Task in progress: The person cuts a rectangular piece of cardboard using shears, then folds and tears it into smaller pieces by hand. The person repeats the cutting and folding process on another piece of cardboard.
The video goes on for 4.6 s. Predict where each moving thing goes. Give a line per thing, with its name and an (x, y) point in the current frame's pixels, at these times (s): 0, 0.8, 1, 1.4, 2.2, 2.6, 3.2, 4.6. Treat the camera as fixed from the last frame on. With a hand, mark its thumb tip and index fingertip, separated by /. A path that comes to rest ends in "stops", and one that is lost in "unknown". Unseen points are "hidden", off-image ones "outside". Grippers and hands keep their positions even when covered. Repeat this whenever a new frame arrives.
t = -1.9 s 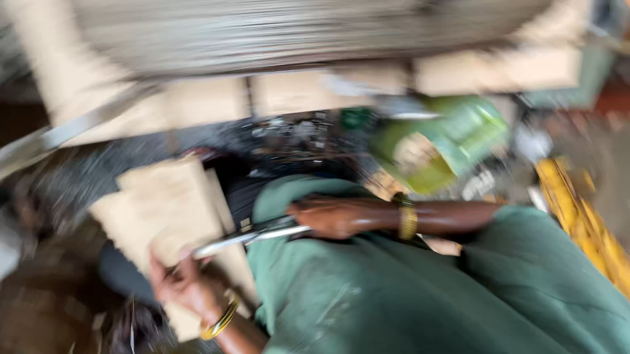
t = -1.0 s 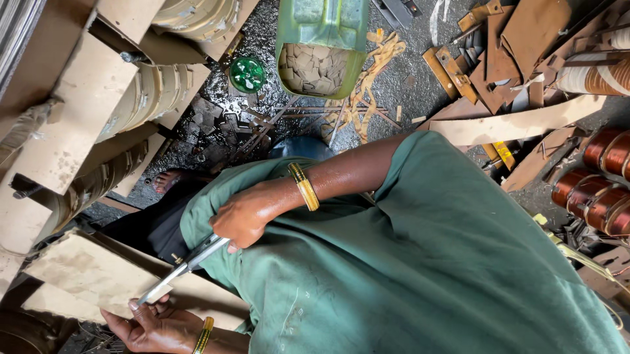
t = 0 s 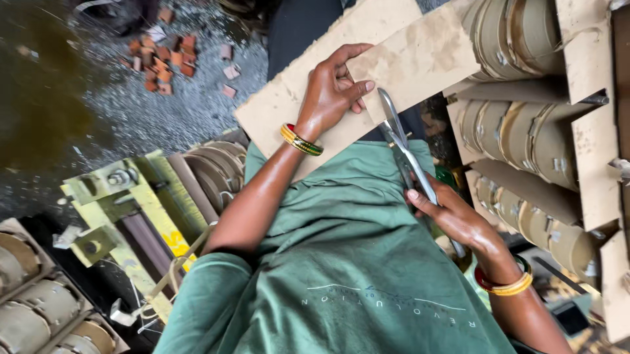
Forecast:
metal shears: (402, 146) (400, 151) (404, 146) (412, 148) (402, 147) (410, 155) (403, 146) (410, 147)
stained cardboard piece with slits: (413, 61) (421, 94) (426, 72) (427, 75) (426, 76) (414, 91) (387, 111) (399, 107)
left hand: (373, 84)/(369, 44) (367, 96)/(370, 60) (376, 88)/(379, 46) (379, 85)/(380, 47) (373, 92)/(371, 53) (376, 92)/(372, 60) (367, 86)/(370, 88) (379, 112)/(346, 106)
right hand: (407, 195)/(404, 185) (410, 199)/(408, 180) (413, 193)/(410, 175) (415, 198)/(416, 180) (404, 187)/(413, 174) (412, 195)/(428, 192) (407, 192)/(421, 190) (415, 202)/(420, 182)

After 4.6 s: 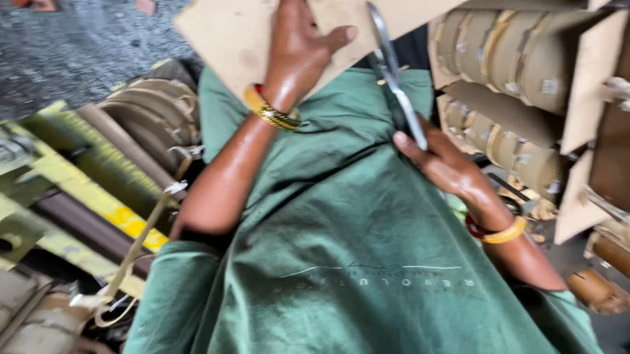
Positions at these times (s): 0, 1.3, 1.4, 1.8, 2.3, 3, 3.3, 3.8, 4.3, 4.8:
metal shears: (391, 74) (387, 71) (385, 76) (387, 72) (389, 80) (393, 88) (388, 85) (390, 91) (389, 96) (386, 90)
stained cardboard piece with slits: (379, 20) outside outside outside outside (368, 5) (366, 5) (369, 12) (377, 7) (372, 8)
left hand: (354, 28)/(313, 20) (340, 13)/outside (333, 22)/outside (356, 6)/outside (351, 29)/(333, 14) (358, 37)/(352, 16) (356, 37)/(349, 26) (359, 48)/(353, 28) (361, 50)/(355, 25) (359, 47)/(355, 35)
right hand: (397, 138)/(399, 114) (387, 125)/(394, 104) (385, 125)/(390, 109) (392, 123)/(398, 118) (393, 127)/(394, 118) (394, 130)/(394, 114) (390, 130)/(396, 116) (391, 131)/(393, 111) (393, 136)/(391, 126) (387, 129)/(400, 128)

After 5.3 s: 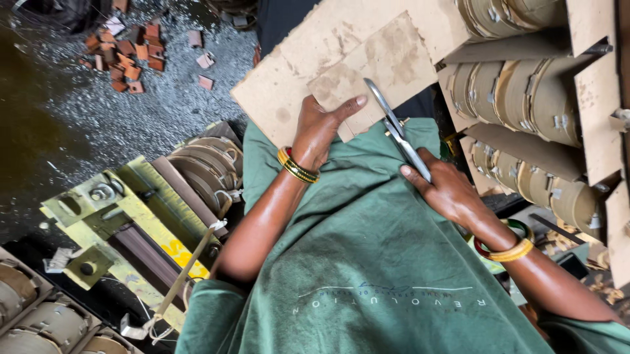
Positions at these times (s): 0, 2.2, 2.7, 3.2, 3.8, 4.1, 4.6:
metal shears: (397, 133) hidden hidden (388, 99) (374, 117) (364, 130) (345, 92)
stained cardboard piece with slits: (372, 75) (375, 91) (372, 89) (340, 81) (143, 262) (160, 267) hidden
small rectangular cardboard piece: hidden (404, 52) (398, 50) (398, 73) stops
left hand: (361, 98)/(358, 88) (381, 89)/(377, 76) (372, 86)/(371, 76) (300, 77)/(293, 59) (139, 278)/(136, 283) (142, 254)/(136, 257) (317, 62)/(316, 53)

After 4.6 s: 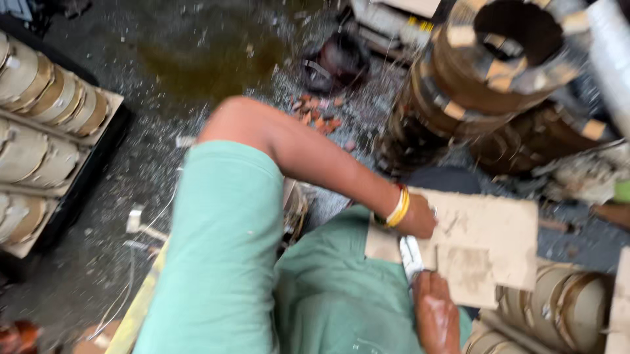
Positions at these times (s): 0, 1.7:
metal shears: (411, 261) (413, 301)
right hand: (419, 284)/(423, 283) outside

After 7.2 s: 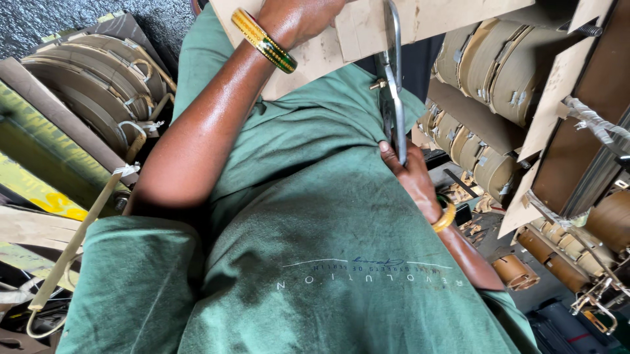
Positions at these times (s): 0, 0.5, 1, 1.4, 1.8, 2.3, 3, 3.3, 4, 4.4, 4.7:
metal shears: (392, 88) (391, 82) (392, 87) (390, 90) (389, 86) (393, 89) (394, 95) (401, 99) (349, 117) (347, 107) (347, 107)
small rectangular cardboard piece: hidden hidden (348, 17) (353, 27) (355, 25) (359, 39) (363, 57) (366, 75) outside outside outside
right hand: (381, 145)/(390, 156) (378, 141)/(393, 158) (385, 151)/(386, 148) (383, 152)/(383, 149) (378, 141)/(385, 151) (382, 141)/(386, 148) (378, 138)/(388, 157) (385, 138)/(393, 154) (399, 131)/(416, 119) outside outside

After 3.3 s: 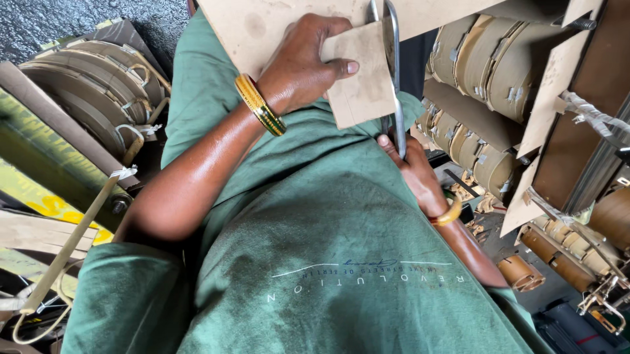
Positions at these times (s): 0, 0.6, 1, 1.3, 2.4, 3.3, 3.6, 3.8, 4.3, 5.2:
metal shears: (397, 98) (345, 117) (342, 107) stops
small rectangular cardboard piece: (360, 75) outside outside outside outside outside outside outside outside outside
left hand: (354, 64)/(347, 34) outside outside outside outside outside outside outside outside outside
right hand: (382, 138)/(391, 154) (395, 130)/(412, 118) outside outside outside outside outside outside outside outside

